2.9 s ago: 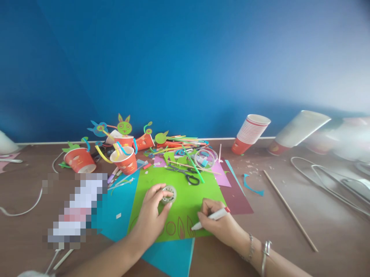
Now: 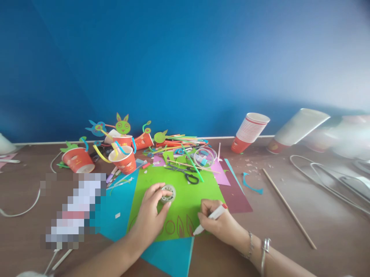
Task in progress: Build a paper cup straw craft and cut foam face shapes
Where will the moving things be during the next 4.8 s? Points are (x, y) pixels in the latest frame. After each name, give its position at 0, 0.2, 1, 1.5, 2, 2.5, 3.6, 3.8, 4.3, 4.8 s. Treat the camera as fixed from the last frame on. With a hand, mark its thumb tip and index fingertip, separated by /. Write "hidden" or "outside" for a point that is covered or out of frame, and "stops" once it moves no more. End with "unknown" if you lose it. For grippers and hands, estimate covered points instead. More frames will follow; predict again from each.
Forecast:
white marker with red end: (211, 219) (210, 219) (210, 214) (211, 216) (210, 204) (188, 217) (191, 219) stops
small clear tape roll: (168, 193) (168, 193) (168, 194) (168, 193) (167, 192) (160, 185) stops
left hand: (167, 201)/(171, 196) (167, 201)/(171, 196) (167, 200)/(171, 197) (167, 201)/(171, 197) (166, 199)/(168, 191) (161, 191)/(162, 181) (159, 193)/(163, 183) stops
right hand: (199, 216)/(209, 221) (199, 216)/(208, 220) (198, 209)/(207, 216) (201, 213)/(209, 217) (196, 197)/(205, 206) (171, 214)/(177, 217) (178, 217)/(184, 221) stops

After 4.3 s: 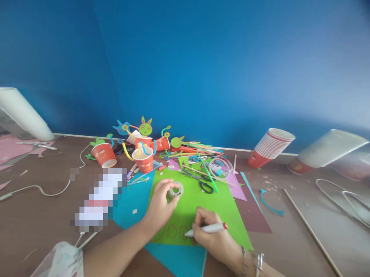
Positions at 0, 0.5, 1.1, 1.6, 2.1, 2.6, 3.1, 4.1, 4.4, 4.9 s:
white marker with red end: (207, 229) (207, 228) (208, 227) (207, 230) (207, 229) (207, 228) (206, 228) (204, 227) (207, 220) (195, 229)
right hand: (193, 225)/(200, 230) (192, 224)/(198, 229) (194, 223)/(200, 228) (193, 227)/(199, 230) (193, 225)/(199, 230) (193, 224)/(199, 229) (192, 224)/(198, 229) (190, 224)/(197, 228) (190, 213)/(197, 220) (182, 227)/(189, 231)

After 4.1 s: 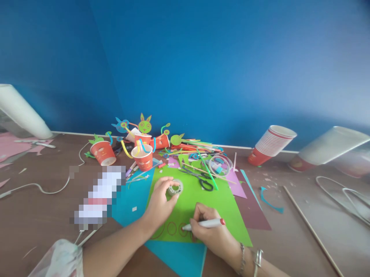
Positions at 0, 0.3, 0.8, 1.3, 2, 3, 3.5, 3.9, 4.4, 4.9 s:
white marker with red end: (204, 225) (206, 217) (195, 226) (194, 227) (194, 230) (196, 227) (196, 230) (198, 217) (199, 199) (196, 208)
small clear tape roll: (176, 187) (176, 187) (175, 187) (175, 187) (175, 187) (175, 188) (175, 188) (175, 186) (174, 178) (175, 178)
left hand: (174, 194)/(178, 186) (174, 194)/(178, 186) (174, 195)/(178, 186) (173, 195)/(178, 186) (174, 195)/(178, 186) (174, 195)/(178, 186) (174, 195)/(179, 186) (174, 193)/(177, 184) (175, 182)/(176, 176) (175, 184)/(177, 177)
right hand: (190, 221)/(197, 225) (190, 210)/(197, 217) (182, 225)/(189, 228) (181, 224)/(188, 229) (182, 228)/(188, 231) (184, 224)/(189, 227) (183, 227)/(190, 230) (184, 217)/(189, 219) (186, 198)/(192, 202) (184, 207)/(189, 210)

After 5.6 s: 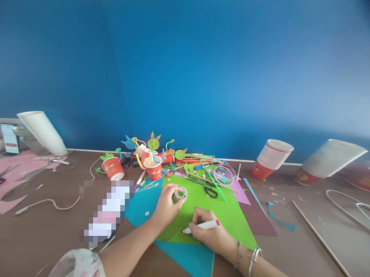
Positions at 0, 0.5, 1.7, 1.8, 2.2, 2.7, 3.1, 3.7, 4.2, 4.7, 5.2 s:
white marker with red end: (202, 226) (202, 225) (212, 205) (211, 204) (187, 212) (181, 219) (180, 220) (181, 219) (182, 219) stops
small clear tape roll: (181, 194) (179, 193) (174, 190) stops
left hand: (181, 199)/(182, 192) (179, 198)/(181, 190) (175, 195)/(177, 188) stops
right hand: (189, 225)/(196, 229) (189, 224)/(195, 228) (201, 197)/(205, 207) (200, 197)/(205, 207) (175, 207)/(181, 213) (169, 221)/(175, 223) (167, 221)/(174, 224) (169, 220)/(175, 223) (172, 218)/(178, 221) stops

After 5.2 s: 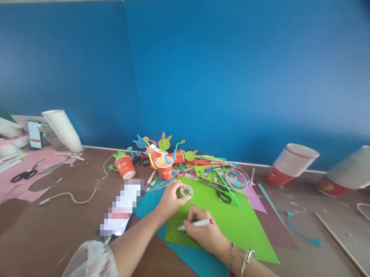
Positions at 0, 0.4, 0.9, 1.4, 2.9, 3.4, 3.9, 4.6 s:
white marker with red end: (197, 225) (194, 225) (193, 224) (201, 219) (200, 220) (202, 220) (203, 221) (200, 223)
right hand: (185, 223)/(192, 226) (183, 225)/(189, 229) (181, 225)/(187, 228) (188, 214)/(196, 219) (190, 217)/(196, 221) (193, 216)/(197, 220) (193, 219)/(198, 222) (189, 220)/(195, 224)

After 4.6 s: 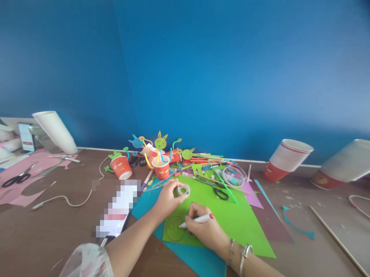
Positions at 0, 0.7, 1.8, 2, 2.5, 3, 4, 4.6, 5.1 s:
right hand: (187, 219)/(193, 222) (184, 215)/(191, 221) (184, 225)/(191, 231) stops

